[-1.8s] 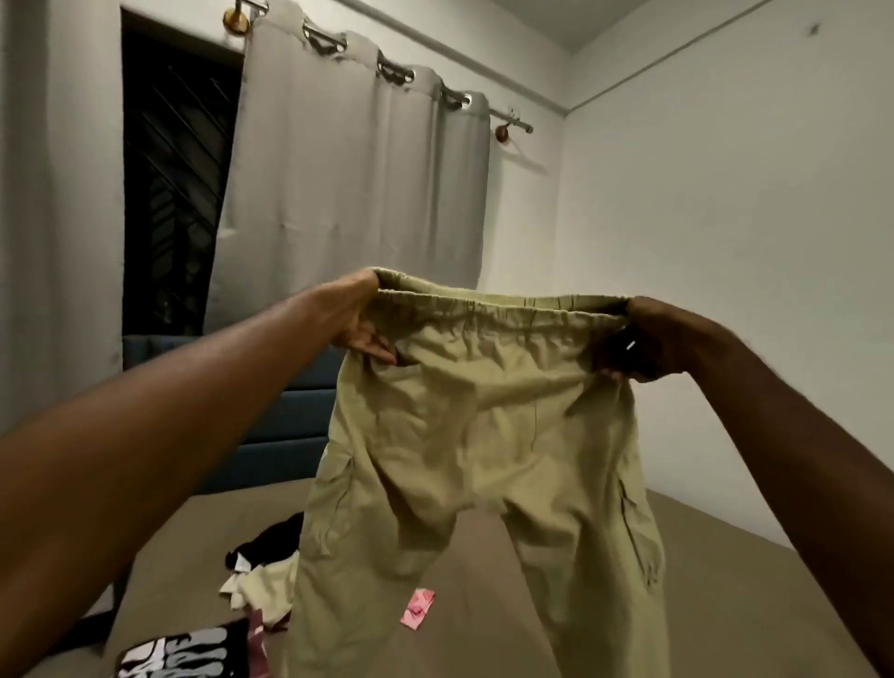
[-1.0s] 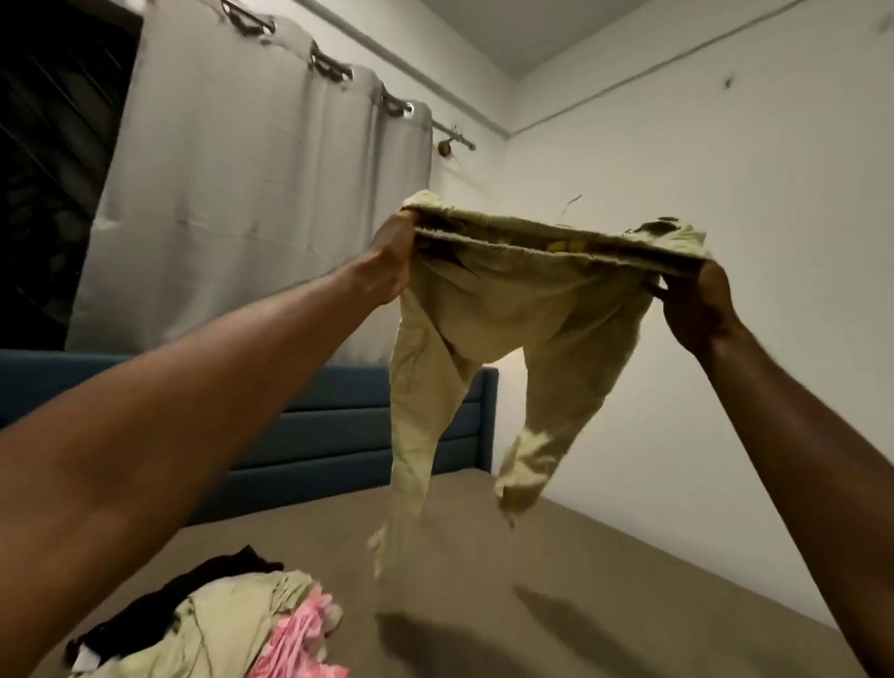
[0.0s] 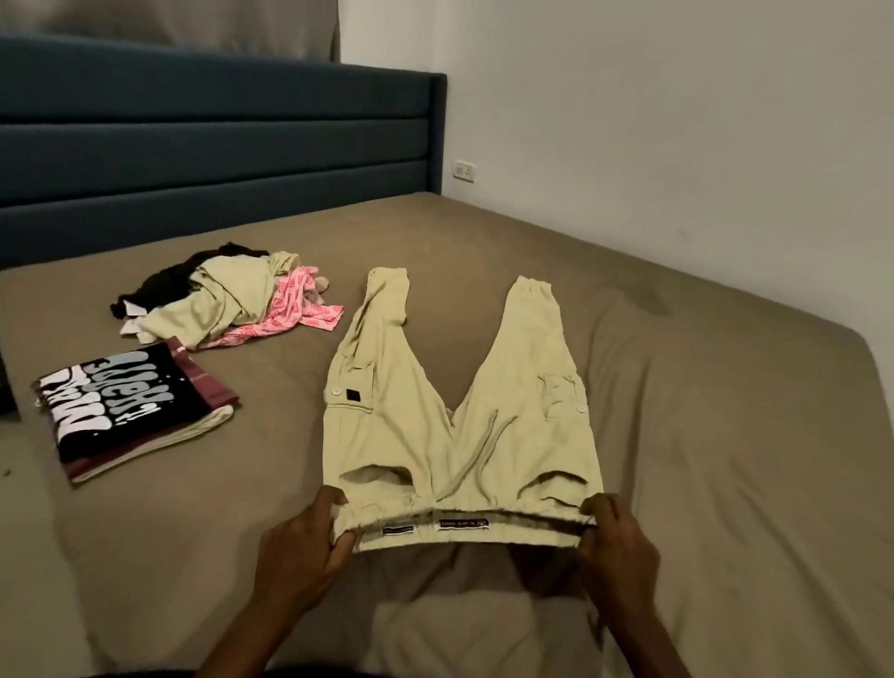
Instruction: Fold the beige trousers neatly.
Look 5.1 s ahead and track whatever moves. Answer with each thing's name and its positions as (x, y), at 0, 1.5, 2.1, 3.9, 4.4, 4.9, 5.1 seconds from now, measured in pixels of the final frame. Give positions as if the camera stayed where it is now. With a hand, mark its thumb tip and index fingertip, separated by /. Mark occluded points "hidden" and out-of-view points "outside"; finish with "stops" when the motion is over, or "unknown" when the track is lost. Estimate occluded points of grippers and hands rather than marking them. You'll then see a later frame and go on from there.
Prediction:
beige cargo trousers: (461, 440) (466, 465) (463, 459) (378, 343) (380, 340) (379, 345) (383, 350)
left hand: (354, 536)/(343, 511) (367, 605)/(356, 581) (334, 488)/(326, 488) (374, 272)/(373, 275) (372, 275)/(359, 260) (374, 297)/(359, 284) (367, 319)/(361, 305)
right hand: (592, 544)/(581, 522) (609, 603)/(600, 594) (513, 472)/(517, 483) (407, 307)/(412, 318) (413, 304)/(414, 315) (412, 310)/(414, 315) (411, 312)/(413, 318)

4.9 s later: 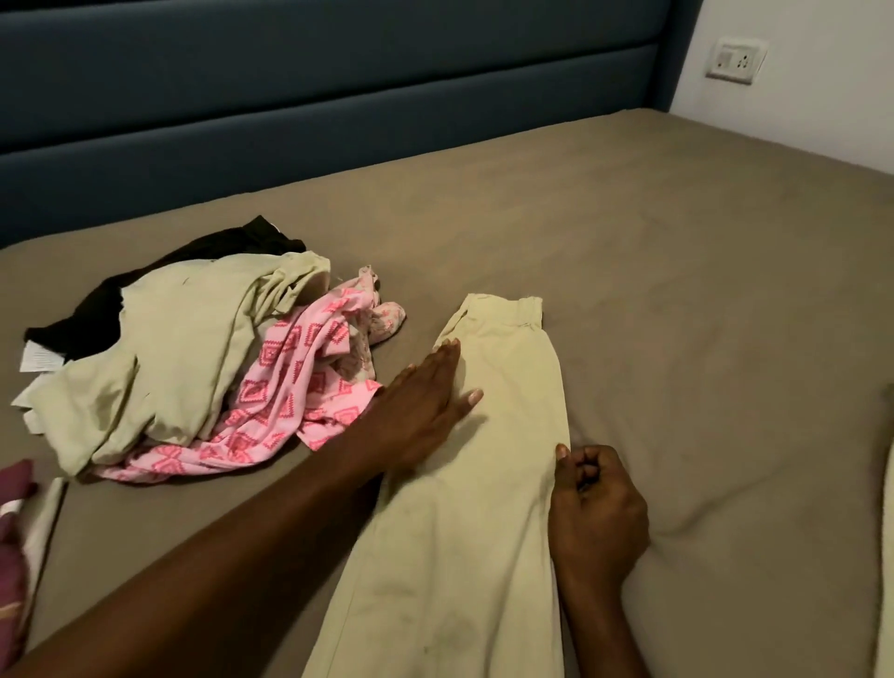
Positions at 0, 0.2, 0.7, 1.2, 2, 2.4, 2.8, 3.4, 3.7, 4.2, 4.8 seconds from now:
beige cargo trousers: (461, 545) (462, 580) outside outside hidden hidden hidden hidden hidden hidden hidden
left hand: (475, 398)/(453, 344) (435, 483)/(437, 422) outside/(310, 604) outside unknown
right hand: (571, 450)/(573, 469) (567, 452)/(568, 471) (549, 516)/(565, 487) outside unknown

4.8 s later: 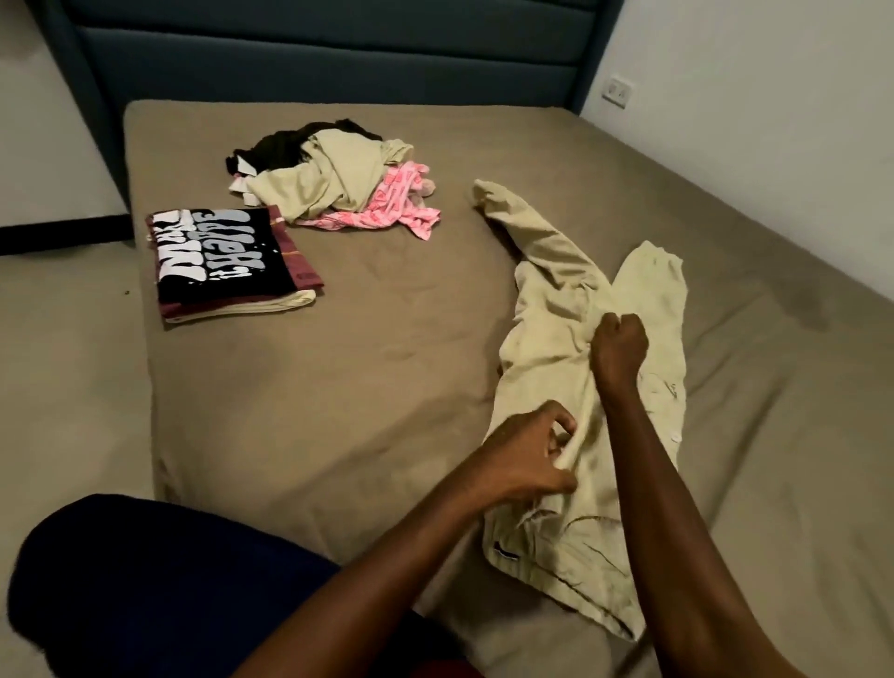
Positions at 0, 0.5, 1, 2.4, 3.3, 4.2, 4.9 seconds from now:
beige cargo trousers: (573, 384) (599, 414) (607, 416) (598, 432) (587, 390) (619, 354) (622, 350)
left hand: (572, 481)/(574, 434) (647, 564)/(646, 524) (697, 586)/(645, 545) (553, 509)/(503, 504) (530, 346)/(526, 346) (656, 234)/(652, 235) (659, 268)/(657, 264)
right hand: (614, 318)/(611, 332) (674, 426)/(681, 417) (688, 442)/(689, 452) (640, 554)/(653, 545) (615, 369)/(636, 363) (661, 356)/(673, 362) (676, 364)/(679, 375)

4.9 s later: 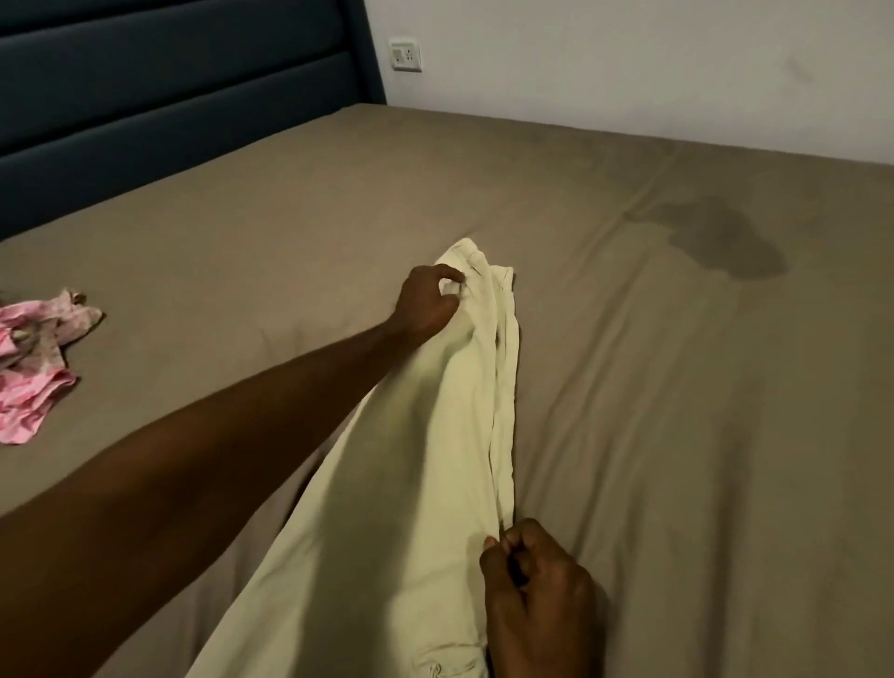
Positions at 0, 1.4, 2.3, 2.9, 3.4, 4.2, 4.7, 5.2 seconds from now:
beige cargo trousers: (405, 517) (402, 558) (410, 576) (358, 656) outside outside outside outside
left hand: (458, 294)/(459, 286) (456, 260)/(424, 243) (487, 431)/(487, 385) (284, 625)/(272, 519) outside outside outside outside
right hand: (486, 546)/(503, 566) (505, 526)/(510, 571) (501, 527)/(508, 569) (490, 521)/(505, 557) (497, 527)/(508, 541) outside outside outside

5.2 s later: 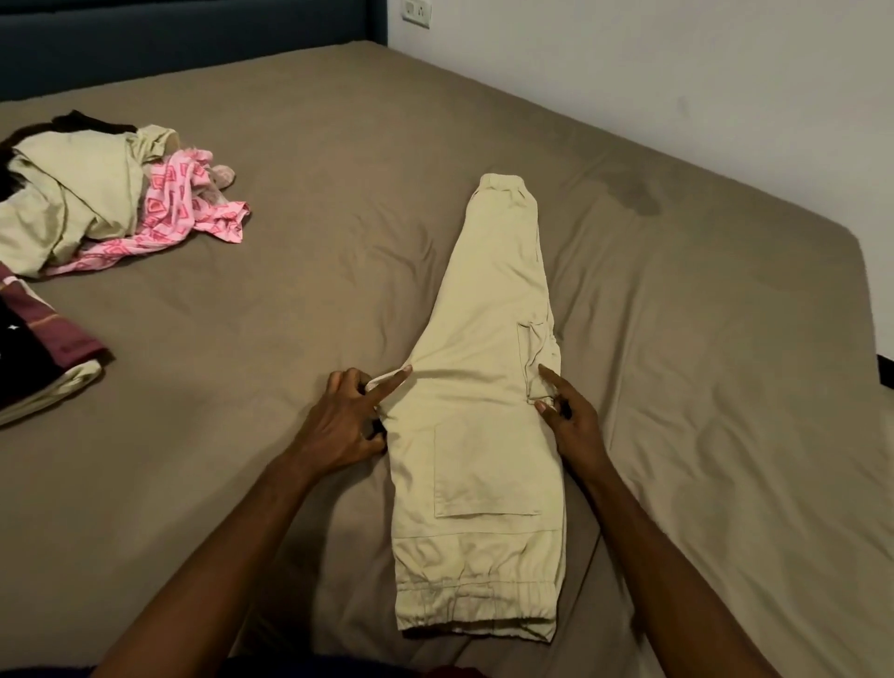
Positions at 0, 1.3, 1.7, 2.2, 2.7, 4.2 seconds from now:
beige cargo trousers: (475, 391) (489, 294) (490, 298) (458, 391) (455, 400) (452, 400)
left hand: (390, 433)/(402, 367) (448, 317)/(431, 322) (418, 356)/(414, 343) (348, 485)/(363, 452) (346, 515)/(327, 505) (316, 504)/(313, 487)
right hand: (538, 407)/(540, 374) (531, 319)/(535, 334) (548, 352)/(549, 353) (539, 488)/(530, 466) (536, 546)/(543, 519) (530, 543)/(553, 543)

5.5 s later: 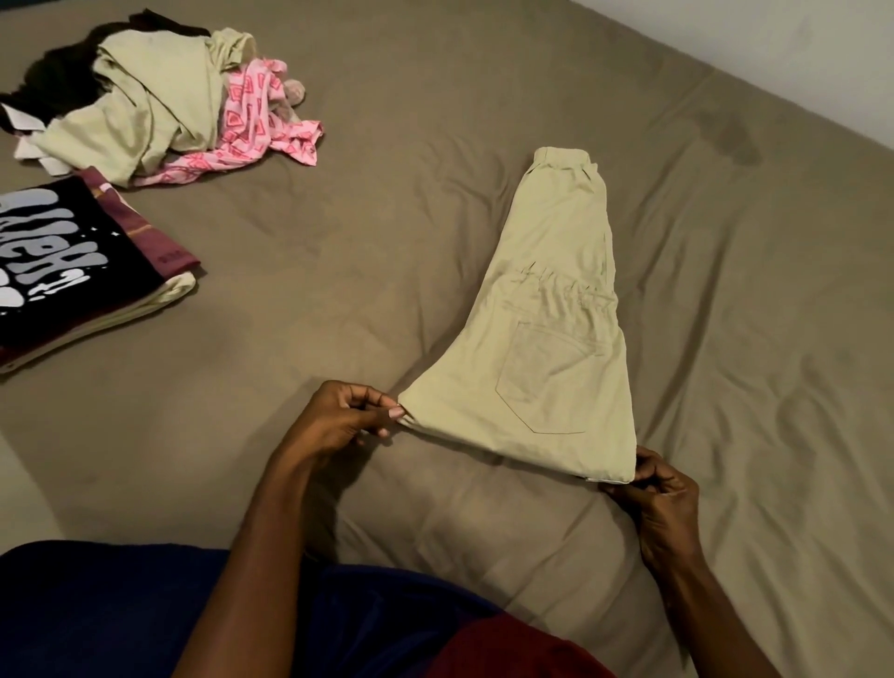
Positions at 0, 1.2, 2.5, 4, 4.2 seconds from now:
beige cargo trousers: (538, 343) (535, 323) (573, 216) (536, 308) (536, 309)
left hand: (398, 417)/(395, 414) (489, 310)/(501, 286) (521, 185)/(517, 201) (452, 359)/(446, 344) (461, 355)/(452, 346)
right hand: (604, 488)/(625, 486) (566, 314)/(565, 286) (619, 225)/(601, 240) (578, 369)/(558, 360) (593, 352)/(572, 344)

